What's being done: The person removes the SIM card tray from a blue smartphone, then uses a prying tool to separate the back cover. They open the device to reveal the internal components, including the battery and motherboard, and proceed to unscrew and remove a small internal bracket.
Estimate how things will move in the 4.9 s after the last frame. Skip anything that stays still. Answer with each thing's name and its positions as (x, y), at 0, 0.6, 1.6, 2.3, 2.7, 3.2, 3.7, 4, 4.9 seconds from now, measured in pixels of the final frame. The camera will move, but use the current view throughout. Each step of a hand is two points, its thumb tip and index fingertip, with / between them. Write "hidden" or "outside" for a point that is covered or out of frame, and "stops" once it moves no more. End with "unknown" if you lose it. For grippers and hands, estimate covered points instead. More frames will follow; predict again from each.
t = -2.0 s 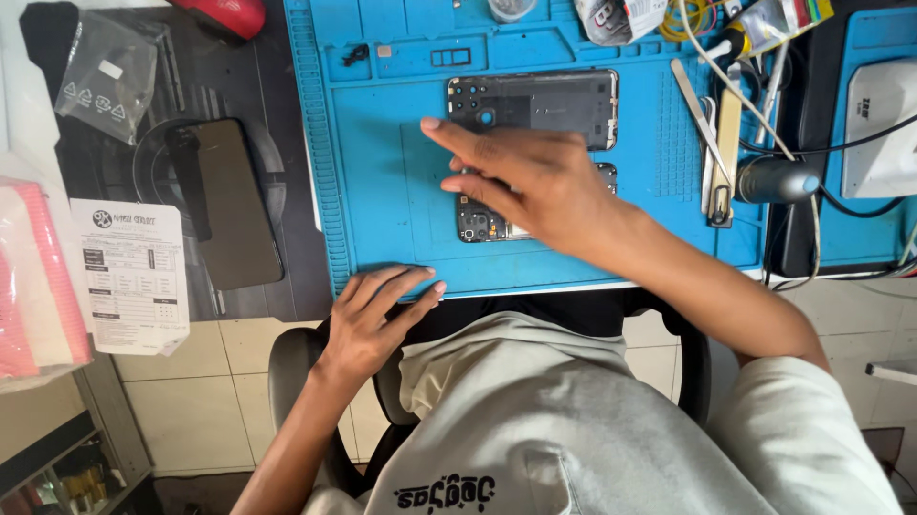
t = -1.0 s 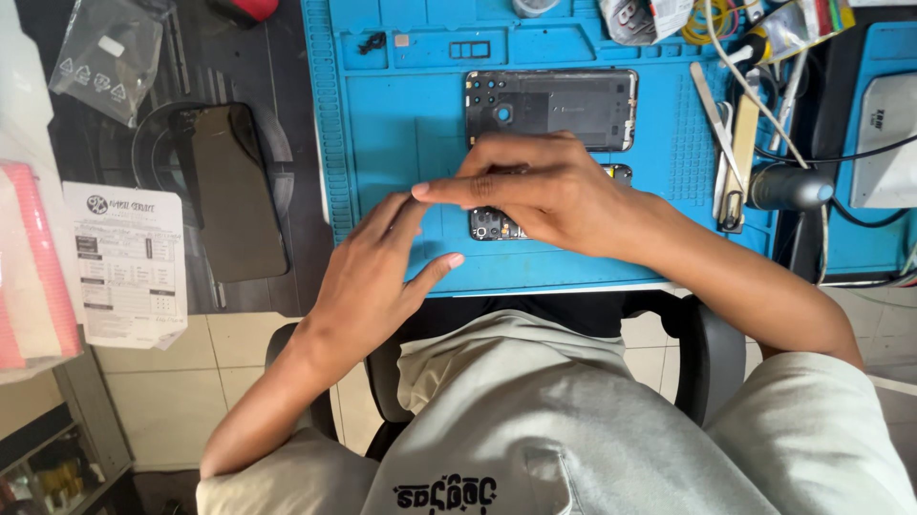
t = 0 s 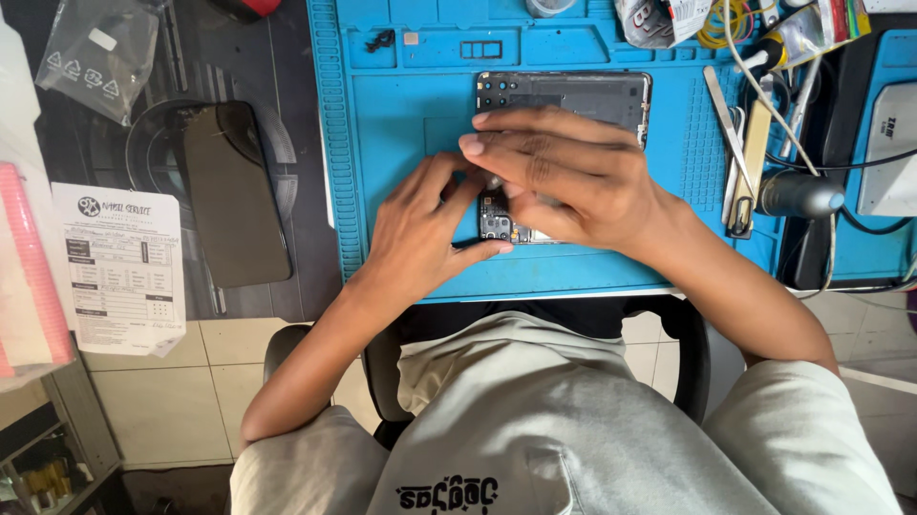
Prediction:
small screwdriver with red top: (496, 182) hidden (515, 148) (513, 149) (598, 143) (663, 159) (543, 204) (534, 202) (521, 210)
left hand: (505, 251)/(481, 176) (505, 250)/(483, 172) (508, 253)/(472, 156) (494, 253)/(474, 151) (526, 207)/(523, 187) (561, 131)/(575, 106) (476, 247)/(487, 191) (481, 252)/(489, 194) (479, 248)/(483, 201)
right hand: (495, 184)/(473, 148) (496, 170)/(481, 135) (509, 150)/(491, 105) (512, 174)/(486, 115) (583, 160)/(598, 80) (628, 169)/(685, 105) (528, 214)/(529, 166) (517, 213)/(519, 162) (503, 240)/(491, 211)

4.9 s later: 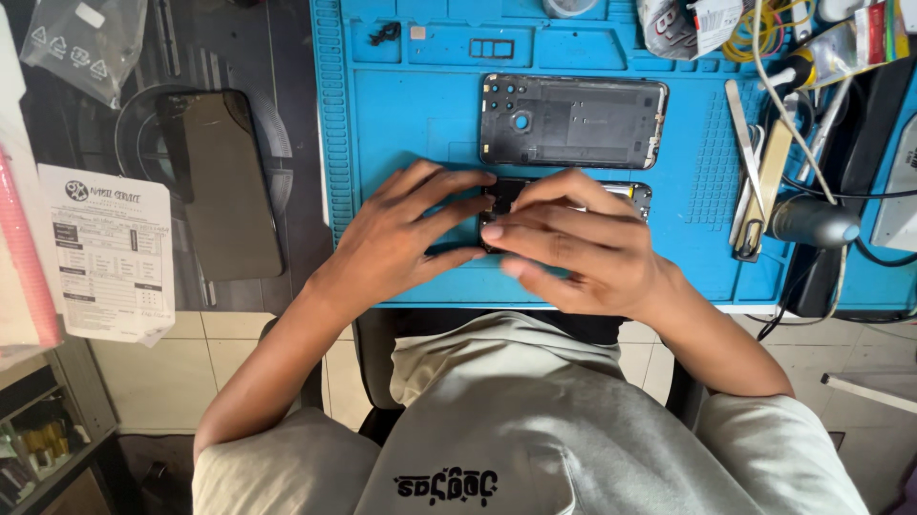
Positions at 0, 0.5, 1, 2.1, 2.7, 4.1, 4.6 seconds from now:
small screwdriver with red top: (525, 228) (517, 233) (526, 245) (537, 241) (556, 216) (480, 262) (485, 250)
left hand: (478, 254)/(485, 206) (478, 255)/(487, 200) (478, 256)/(487, 202) (490, 263)/(502, 213) (488, 244)/(486, 225) (527, 171)/(529, 160) (536, 134)/(559, 122)
right hand: (504, 254)/(493, 227) (527, 223)/(511, 198) (515, 241)/(512, 211) (521, 227)/(515, 196) (531, 225)/(551, 177) (471, 257)/(429, 262) (465, 257)/(472, 242)

